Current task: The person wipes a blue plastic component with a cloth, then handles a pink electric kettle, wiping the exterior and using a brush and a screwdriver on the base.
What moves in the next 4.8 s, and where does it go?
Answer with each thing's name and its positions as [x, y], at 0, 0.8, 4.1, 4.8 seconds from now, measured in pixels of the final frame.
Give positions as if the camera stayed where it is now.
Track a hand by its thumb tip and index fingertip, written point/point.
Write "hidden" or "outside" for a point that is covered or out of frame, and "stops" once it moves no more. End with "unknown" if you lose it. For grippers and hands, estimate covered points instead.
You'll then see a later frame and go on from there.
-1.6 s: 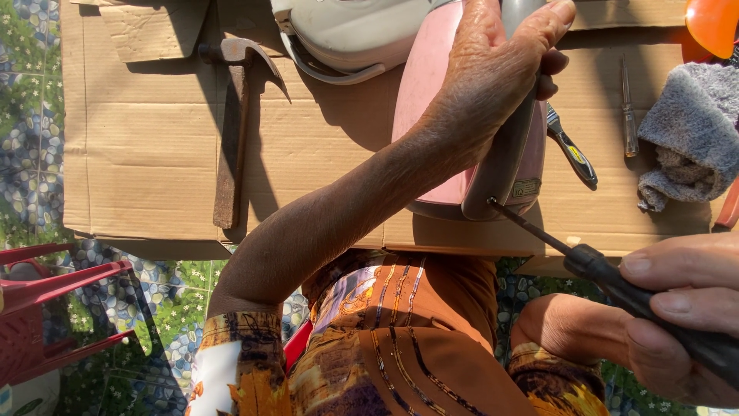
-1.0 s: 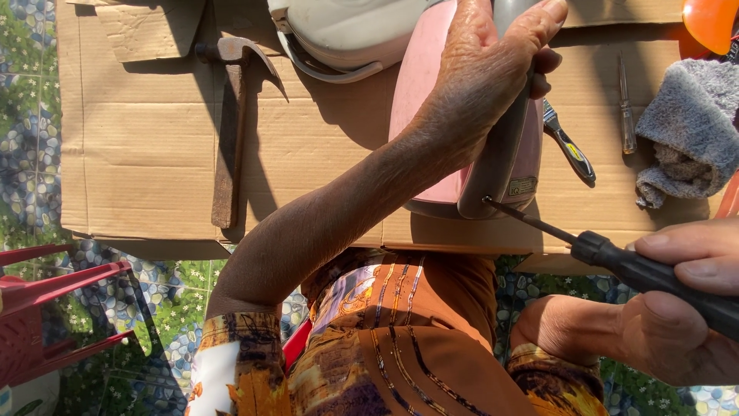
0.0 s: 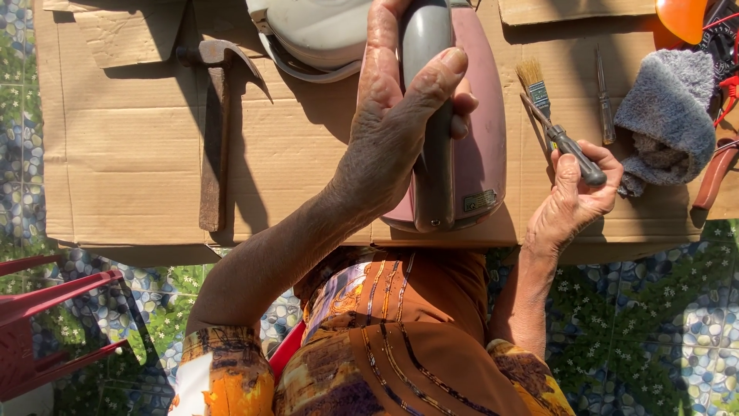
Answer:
pink electric kettle: [445, 121] [446, 101] [484, 112] [475, 101]
black-handled screwdriver: [561, 138] [570, 172] hidden [559, 146]
gray fluffy cloth: [670, 118] hidden [645, 50] [493, 224]
left hand: [456, 56]/outside [541, 95]/outside [530, 102]/[569, 26] [556, 17]/outside
right hand: [567, 155]/[586, 151] [544, 151]/[547, 161] [616, 31]/outside [476, 235]/[485, 237]

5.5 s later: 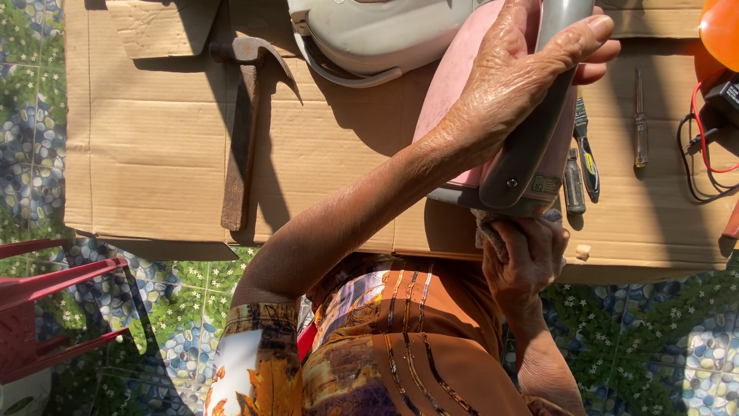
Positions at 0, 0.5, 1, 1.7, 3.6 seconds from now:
pink electric kettle: [502, 106] [508, 106] [513, 106] [555, 109] [562, 160]
gray fluffy cloth: [508, 225] [544, 225] [527, 249] [571, 266] outside
left hand: [603, 27]/[587, 3] [603, 21]/[584, 10] [607, 19]/[579, 11] [618, 28]/outside [474, 194]/[501, 129]
right hand: [487, 222]/[492, 223] [528, 246]/[550, 240] [534, 234]/[546, 240] [586, 261]/[607, 266] outside

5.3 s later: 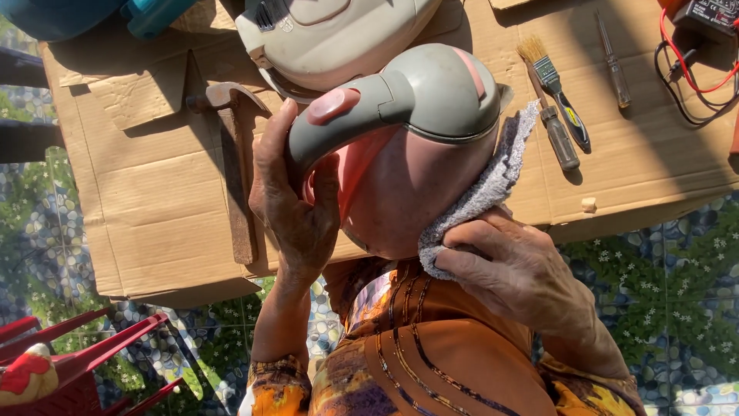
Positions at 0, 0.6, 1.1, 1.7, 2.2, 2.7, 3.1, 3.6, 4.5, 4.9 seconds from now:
pink electric kettle: [410, 150] [456, 152] [399, 167] [380, 217] [365, 183] [343, 152] [350, 136] [370, 156] [364, 146] [353, 152]
gray fluffy cloth: [485, 191] [590, 161] [571, 99] [355, 93] [461, 142] [454, 176] [514, 176] [621, 113] [624, 107] [624, 107]
black-handled paintbrush: [557, 95] [557, 95] [557, 95] [557, 95] [557, 95] [557, 95] [557, 95] [557, 95] [532, 96] [543, 141]
left hand: [323, 151]/[285, 112] [391, 141]/[382, 128] [311, 158]/[306, 123] [315, 173]/[310, 181] [267, 150]/[259, 162] [241, 189]/[239, 160] [276, 173]/[256, 164] [272, 177]/[265, 166] [285, 191]/[291, 205] [293, 200]/[297, 206]
right hand: [448, 262]/[436, 253] [574, 208]/[594, 185] [587, 84]/[607, 31] [385, 116]/[376, 98] [487, 133]/[490, 118] [455, 191]/[467, 181] [562, 168]/[575, 158] [599, 136]/[614, 131] [575, 130]/[573, 114] [615, 159]/[620, 143]

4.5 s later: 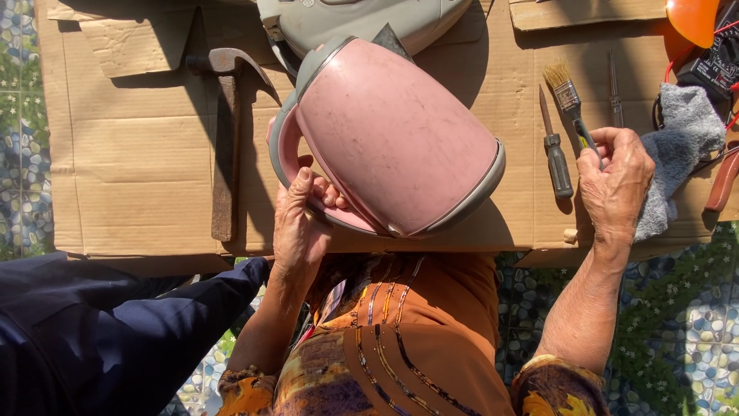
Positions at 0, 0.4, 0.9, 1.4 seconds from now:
pink electric kettle: [395, 136] [379, 141] [389, 137] [392, 137]
black-handled paintbrush: [575, 116] [595, 158] [566, 173] [627, 143]
left hand: [308, 168]/[310, 184] [310, 179]/[312, 187] [336, 187]/[320, 167] [342, 195]/[305, 162]
right hand: [594, 158]/[594, 141] [637, 190]/[641, 175] [644, 184]/[636, 176] [686, 154]/[667, 142]

